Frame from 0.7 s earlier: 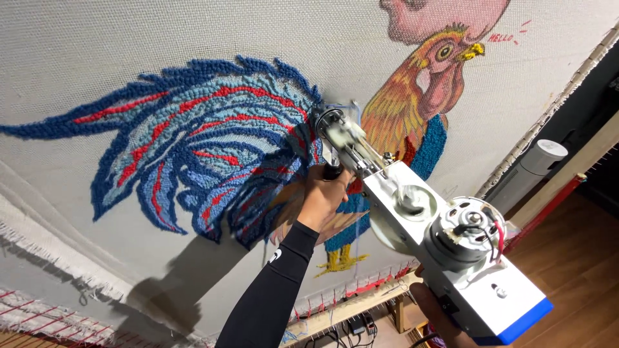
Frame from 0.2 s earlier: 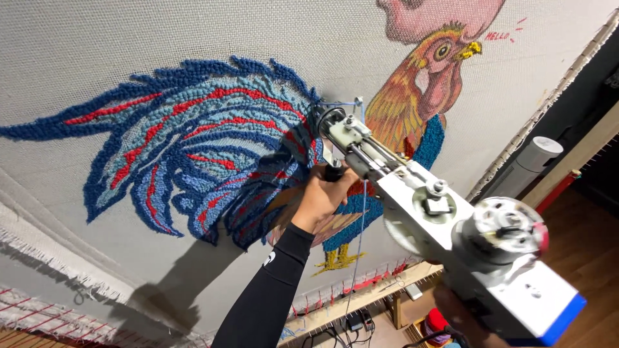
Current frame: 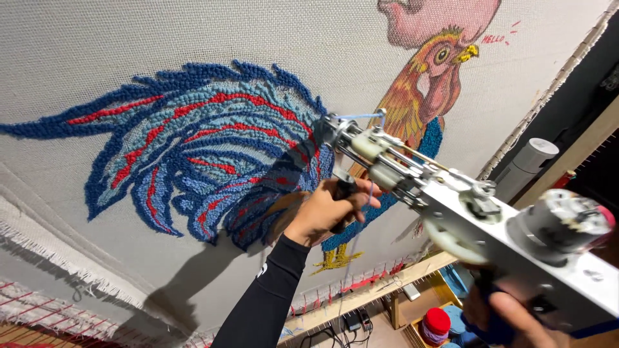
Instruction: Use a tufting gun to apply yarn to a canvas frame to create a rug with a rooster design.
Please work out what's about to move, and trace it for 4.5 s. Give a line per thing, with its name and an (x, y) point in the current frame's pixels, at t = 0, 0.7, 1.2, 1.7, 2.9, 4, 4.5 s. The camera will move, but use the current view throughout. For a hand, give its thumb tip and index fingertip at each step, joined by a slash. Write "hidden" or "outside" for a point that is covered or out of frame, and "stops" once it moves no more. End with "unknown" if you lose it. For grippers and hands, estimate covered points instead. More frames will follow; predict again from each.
white and blue tufting gun: (484, 232) (501, 241) (481, 247) (481, 249) (454, 230) (422, 218) (420, 215)
left hand: (366, 195)/(373, 194) (381, 218)/(388, 218) (371, 234)/(369, 236) (367, 225)/(370, 214) (355, 193)/(358, 198) (343, 168)/(338, 181) (340, 164)/(339, 176)
right hand: (505, 305)/(490, 272) (538, 316)/(493, 281) (518, 324)/(479, 287) (521, 324)/(478, 289) (469, 305)/(453, 277) (408, 272)/(419, 253) (408, 273)/(418, 248)

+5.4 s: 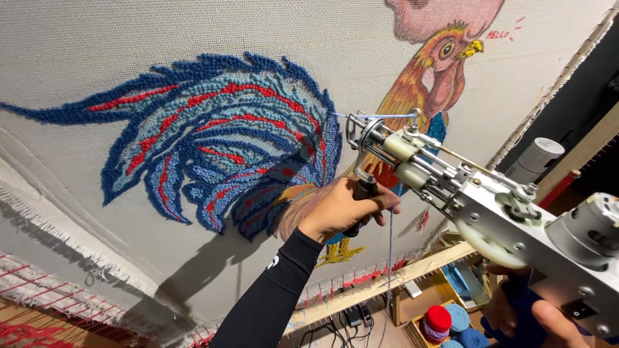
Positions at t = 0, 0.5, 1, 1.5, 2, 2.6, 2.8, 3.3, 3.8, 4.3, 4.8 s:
white and blue tufting gun: (505, 227) (508, 240) (487, 241) (483, 238) (462, 226) (419, 213) (421, 211) (432, 211) (439, 206) (482, 216) (509, 224)
left hand: (390, 200)/(395, 203) (391, 213)/(396, 212) (382, 223)/(383, 226) (379, 226)/(378, 227) (372, 202)/(371, 202) (351, 172)/(348, 185) (353, 171)/(353, 178) (353, 167)/(348, 183) (361, 159)/(362, 168) (385, 187)/(392, 182) (409, 191)/(404, 185)
right hand: (535, 305)/(499, 269) (545, 316)/(502, 280) (524, 315)/(482, 280) (522, 310)/(483, 277) (482, 291)/(465, 263) (417, 272)/(427, 254) (419, 269)/(427, 250) (426, 267)/(429, 247) (436, 264)/(439, 250) (504, 289)/(478, 257) (545, 294)/(501, 264)

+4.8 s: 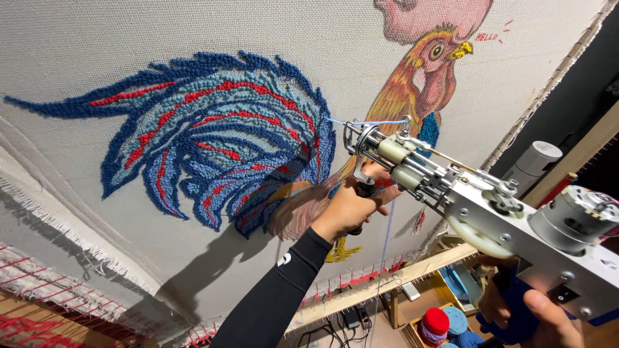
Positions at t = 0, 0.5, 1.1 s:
white and blue tufting gun: (497, 224) (497, 221) (321, 242)
left hand: (397, 191)/(393, 184) (387, 196)/(392, 197) (258, 251)/(258, 256)
right hand: (533, 294)/(491, 265) (543, 288)/(485, 259) (341, 151)/(340, 143)

